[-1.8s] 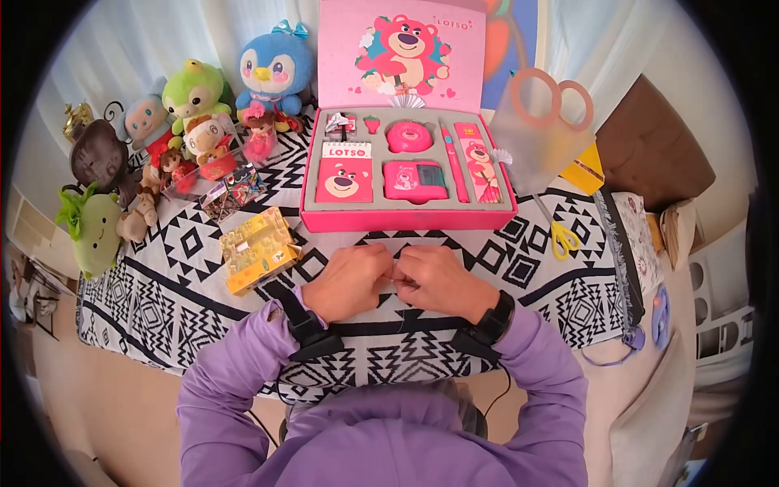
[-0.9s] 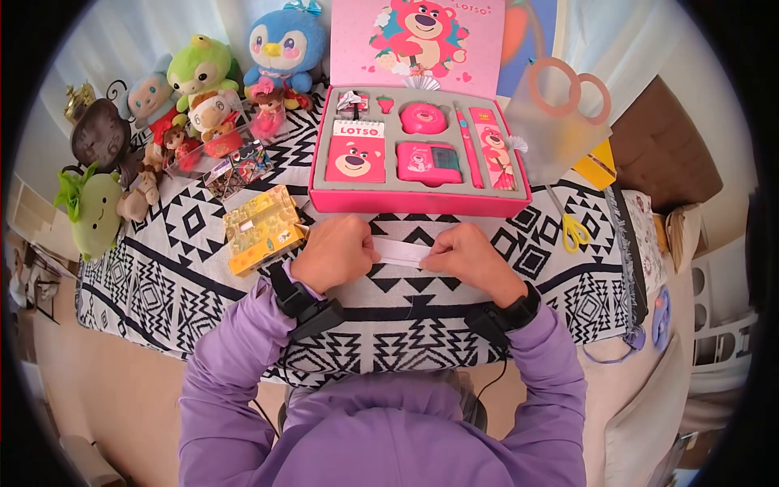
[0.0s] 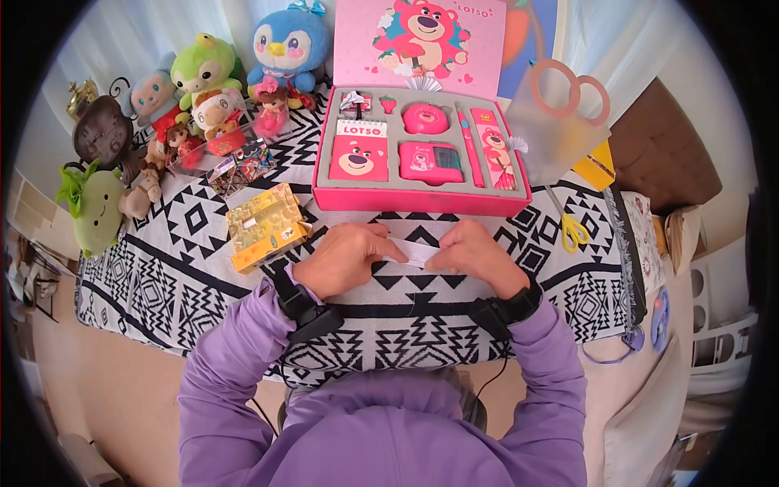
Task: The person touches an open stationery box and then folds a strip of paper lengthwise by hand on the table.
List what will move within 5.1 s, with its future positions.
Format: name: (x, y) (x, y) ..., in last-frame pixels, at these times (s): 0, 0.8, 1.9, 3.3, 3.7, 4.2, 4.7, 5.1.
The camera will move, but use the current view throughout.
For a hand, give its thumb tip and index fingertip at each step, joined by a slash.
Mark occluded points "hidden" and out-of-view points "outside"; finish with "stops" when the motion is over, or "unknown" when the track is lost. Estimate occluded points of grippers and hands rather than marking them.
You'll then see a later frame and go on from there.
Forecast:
white paper strip: (413, 253) (410, 252) (408, 259) (410, 284) (403, 273) stops
left hand: (375, 259)/(404, 258) (367, 260)/(398, 262) (365, 260)/(372, 254) (389, 270)/(393, 267) (390, 262)/(393, 254) (382, 268)/(395, 256) (371, 272)/(387, 264) (365, 277)/(376, 273)
right hand: (430, 264)/(445, 268) (441, 278)/(433, 275) (439, 270)/(439, 267) (414, 271)/(412, 262) (410, 265)/(411, 259) (429, 268)/(430, 263) (438, 282)/(438, 278) (449, 287)/(434, 273)

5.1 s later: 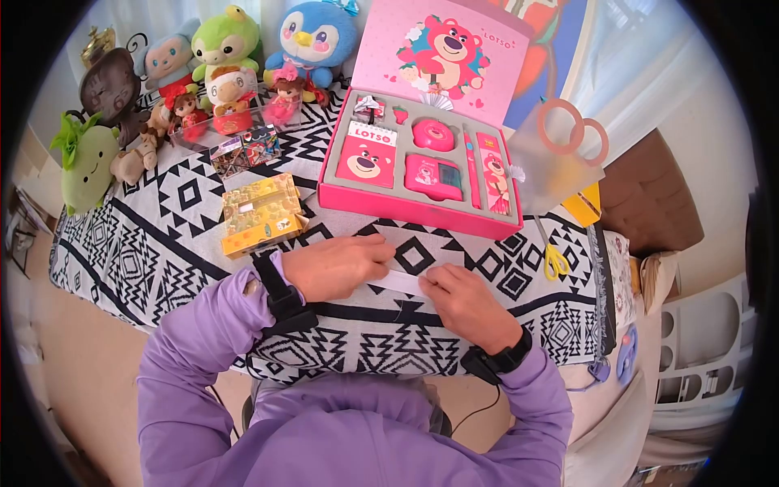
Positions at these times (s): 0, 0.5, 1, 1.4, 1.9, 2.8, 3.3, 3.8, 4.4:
left hand: (357, 279)/(370, 276) (358, 294)/(380, 282) (359, 292)/(380, 283) (333, 287)/(370, 270) (358, 277)/(375, 273) (391, 272)/(394, 268) (380, 276)/(388, 272) (385, 269)/(390, 267) (375, 267)/(369, 262)
right hand: (437, 299)/(426, 283) (414, 277)/(431, 276) (417, 278)/(425, 278) (433, 283)/(438, 283) (434, 263)/(437, 262) (408, 284)/(411, 269) (413, 281)/(416, 278) (413, 279)/(415, 277) (419, 279)/(427, 274)

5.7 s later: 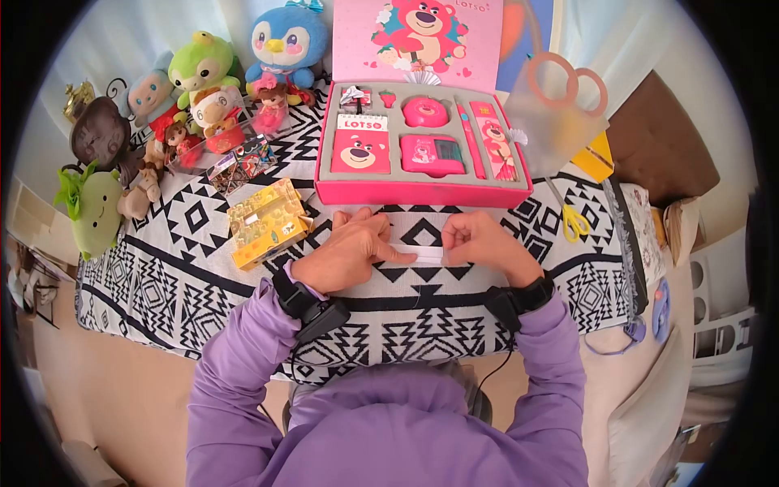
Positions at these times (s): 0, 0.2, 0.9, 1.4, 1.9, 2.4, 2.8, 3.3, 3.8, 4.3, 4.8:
white paper strip: (416, 254) (409, 255) (396, 254) (409, 258) (408, 256) (408, 258) (407, 259) (406, 258) (407, 259) stops
left hand: (364, 261)/(416, 263) (361, 263)/(413, 266) (348, 269)/(380, 258) (379, 268)/(387, 260) (385, 258)/(392, 247) (390, 250)/(393, 245) (393, 256)/(399, 247) (371, 261)/(387, 247) (359, 272)/(378, 259) (381, 279)/(387, 268) (364, 280)/(379, 261)
right hand: (445, 263)/(451, 255) (435, 268)/(421, 257) (430, 275)/(427, 267) (429, 266)/(432, 263) (425, 253)/(427, 251) (421, 252)/(425, 247) (420, 250)/(421, 246) (437, 259)/(437, 252) (447, 271)/(440, 264) (431, 273)/(428, 264) (440, 275)/(448, 270)

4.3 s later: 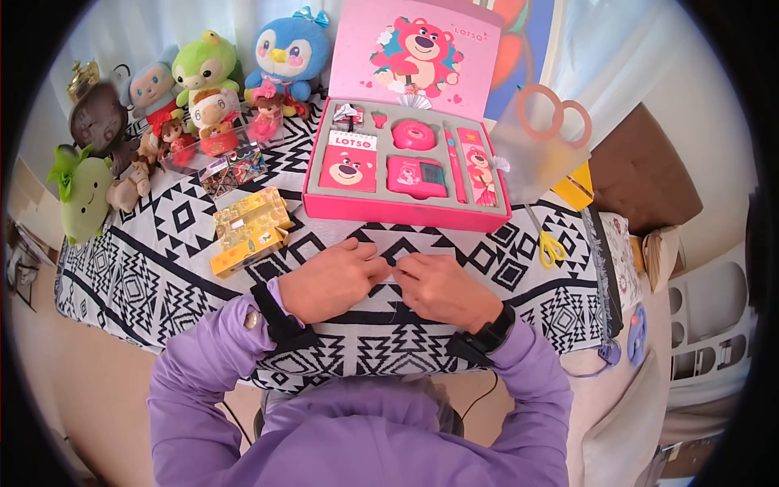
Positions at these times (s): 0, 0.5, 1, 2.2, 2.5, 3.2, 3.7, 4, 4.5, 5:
white paper strip: (391, 275) (391, 277) (383, 276) (389, 260) (387, 277) (384, 273) (383, 272) (382, 271) (393, 274) (384, 275)
left hand: (359, 293)/(366, 283) (343, 292)/(358, 276) (331, 295)/(362, 274) (378, 258)/(387, 254) (374, 276)/(380, 272) (364, 267)/(355, 263) (358, 267)/(344, 264) (351, 268)/(344, 262) (348, 270)/(392, 277) (338, 275)/(387, 276)
right hand: (408, 290)/(406, 281) (416, 293)/(425, 288) (407, 274)/(413, 269) (401, 268)/(403, 258) (398, 278)/(401, 274) (405, 278)/(407, 274) (410, 279)/(413, 276) (412, 277)/(420, 274) (413, 279)/(421, 272) (399, 286)/(401, 286)

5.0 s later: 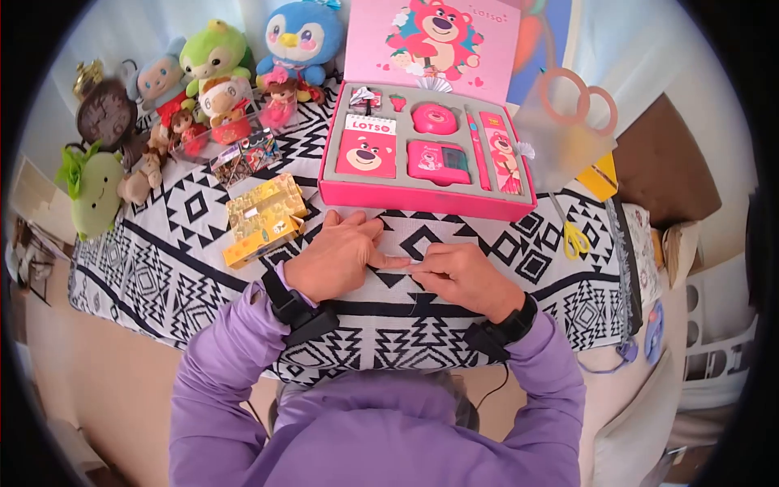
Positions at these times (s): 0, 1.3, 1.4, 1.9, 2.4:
left hand: (356, 264)/(407, 266) (350, 269)/(378, 251) (375, 267)/(392, 257) (380, 269)/(390, 261) (381, 262)/(389, 251)
right hand: (420, 277)/(422, 277) (431, 275)/(430, 273) (431, 276)/(432, 273) (430, 269)/(436, 265) (425, 260)/(427, 254)

